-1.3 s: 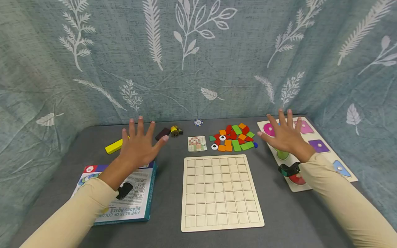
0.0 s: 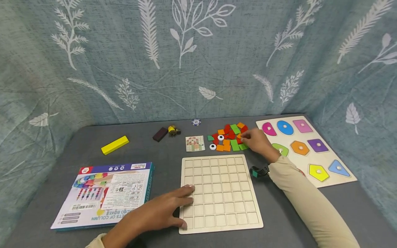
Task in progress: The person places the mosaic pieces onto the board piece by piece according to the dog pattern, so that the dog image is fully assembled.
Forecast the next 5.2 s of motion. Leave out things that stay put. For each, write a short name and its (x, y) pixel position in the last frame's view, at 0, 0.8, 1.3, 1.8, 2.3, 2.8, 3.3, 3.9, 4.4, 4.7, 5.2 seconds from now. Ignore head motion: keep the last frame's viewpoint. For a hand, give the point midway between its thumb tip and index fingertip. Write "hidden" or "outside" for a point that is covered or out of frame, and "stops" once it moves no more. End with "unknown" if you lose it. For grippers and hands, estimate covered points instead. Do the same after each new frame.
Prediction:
red quarter-circle mosaic tile: (239, 141) (238, 139) (224, 144) (206, 157) (197, 163) stops
right hand: (232, 138) (229, 139) (215, 143) (198, 153) (189, 159) (189, 161) (193, 158) (214, 145) (218, 145) (217, 147) (214, 147)

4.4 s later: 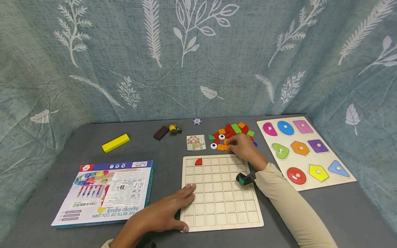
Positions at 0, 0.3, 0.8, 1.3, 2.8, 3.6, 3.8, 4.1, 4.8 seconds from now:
orange square mosaic tile: (227, 147) (227, 148) (224, 148) (212, 155) (205, 161) stops
right hand: (219, 145) (218, 146) (215, 147) (203, 151) (198, 159) (225, 141) (232, 136) (238, 136) (238, 136)

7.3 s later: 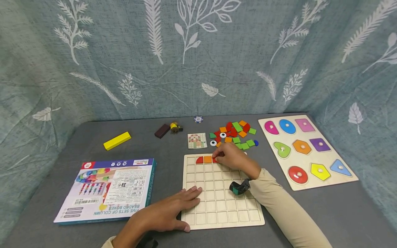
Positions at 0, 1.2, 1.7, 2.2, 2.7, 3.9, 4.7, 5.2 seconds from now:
red quarter-circle mosaic tile: (233, 134) (232, 134) (232, 134) (233, 134) (230, 135) (205, 156) (191, 169) (190, 169)
right hand: (206, 157) (225, 133) (224, 133) (223, 135) (222, 135) (197, 153) (184, 164) (182, 165)

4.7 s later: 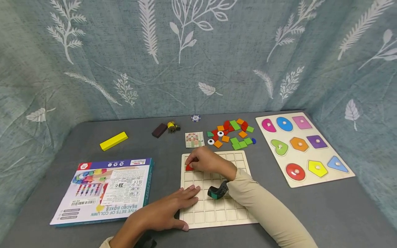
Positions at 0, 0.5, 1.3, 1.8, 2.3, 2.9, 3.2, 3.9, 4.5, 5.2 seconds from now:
green square mosaic tile: (234, 141) (234, 141) (234, 141) (234, 141) (234, 141) (234, 140) (233, 139) (221, 144) (203, 161) (189, 171)
right hand: (182, 163) (180, 164) (195, 153) (213, 142) (222, 140) (223, 139) (223, 138) (212, 141) (195, 156) (181, 167)

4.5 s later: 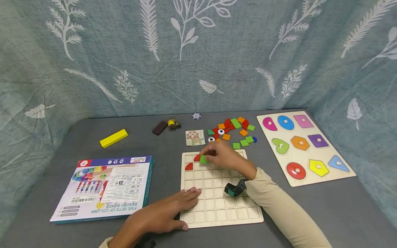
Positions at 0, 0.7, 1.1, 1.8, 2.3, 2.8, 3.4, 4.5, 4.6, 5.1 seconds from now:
green square mosaic tile: (203, 159) (190, 170) (188, 175) stops
right hand: (196, 155) (182, 166) (180, 170) (183, 165) (205, 140) (208, 134) (207, 135) (205, 135) (205, 135) (202, 138)

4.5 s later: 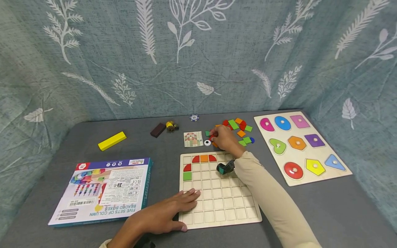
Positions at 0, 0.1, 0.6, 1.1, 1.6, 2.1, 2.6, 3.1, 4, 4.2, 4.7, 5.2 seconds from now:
red quarter-circle mosaic tile: (212, 136) (212, 137) (207, 142) (201, 155) (193, 173) (188, 186) stops
right hand: (203, 137) (203, 137) (199, 140) (194, 154) (186, 169) (180, 180) (179, 179) (189, 157) (198, 141) stops

